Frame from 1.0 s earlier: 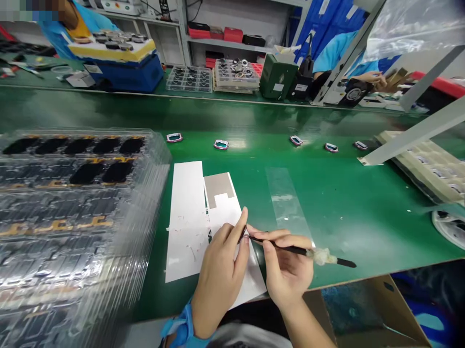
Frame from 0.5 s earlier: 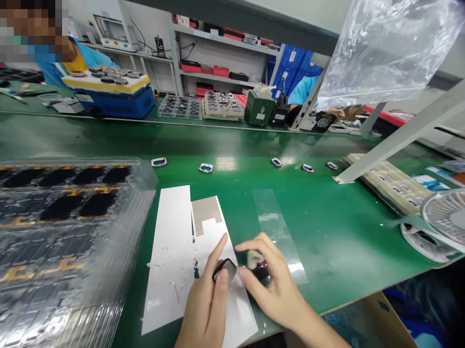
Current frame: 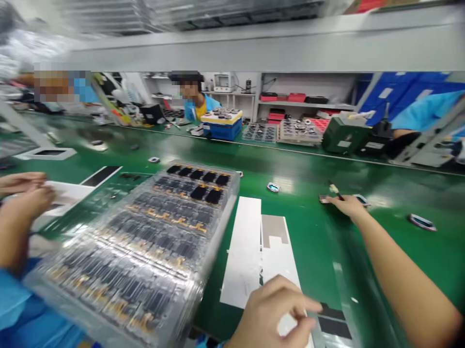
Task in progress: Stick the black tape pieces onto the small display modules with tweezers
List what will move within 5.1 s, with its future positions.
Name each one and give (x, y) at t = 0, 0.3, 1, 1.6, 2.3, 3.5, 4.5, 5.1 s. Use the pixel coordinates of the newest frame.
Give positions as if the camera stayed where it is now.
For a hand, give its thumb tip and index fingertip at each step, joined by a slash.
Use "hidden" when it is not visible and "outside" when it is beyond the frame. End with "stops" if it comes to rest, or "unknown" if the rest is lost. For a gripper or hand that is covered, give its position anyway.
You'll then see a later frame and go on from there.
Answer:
black tweezers with taped grip: (337, 193) (325, 195) (320, 254) (325, 301) (302, 319) (316, 284) (311, 284) (308, 232)
small black display module: (199, 192) (199, 192) (200, 193) (280, 286) (273, 280) (277, 284) (278, 285) (273, 276)
left hand: (307, 323)/(324, 320) (198, 280)/(200, 310) (210, 193)/(207, 196) (281, 273)/(285, 278) (282, 280)/(284, 283) (283, 282)/(279, 287) (284, 282)/(281, 286) (278, 277)/(281, 276)
right hand: (326, 195)/(330, 195) (319, 199)/(325, 206) (307, 251)/(313, 261) (303, 281)/(305, 289) (294, 284)/(284, 274) (289, 281)/(294, 296) (288, 282)/(300, 296) (296, 229)/(290, 240)

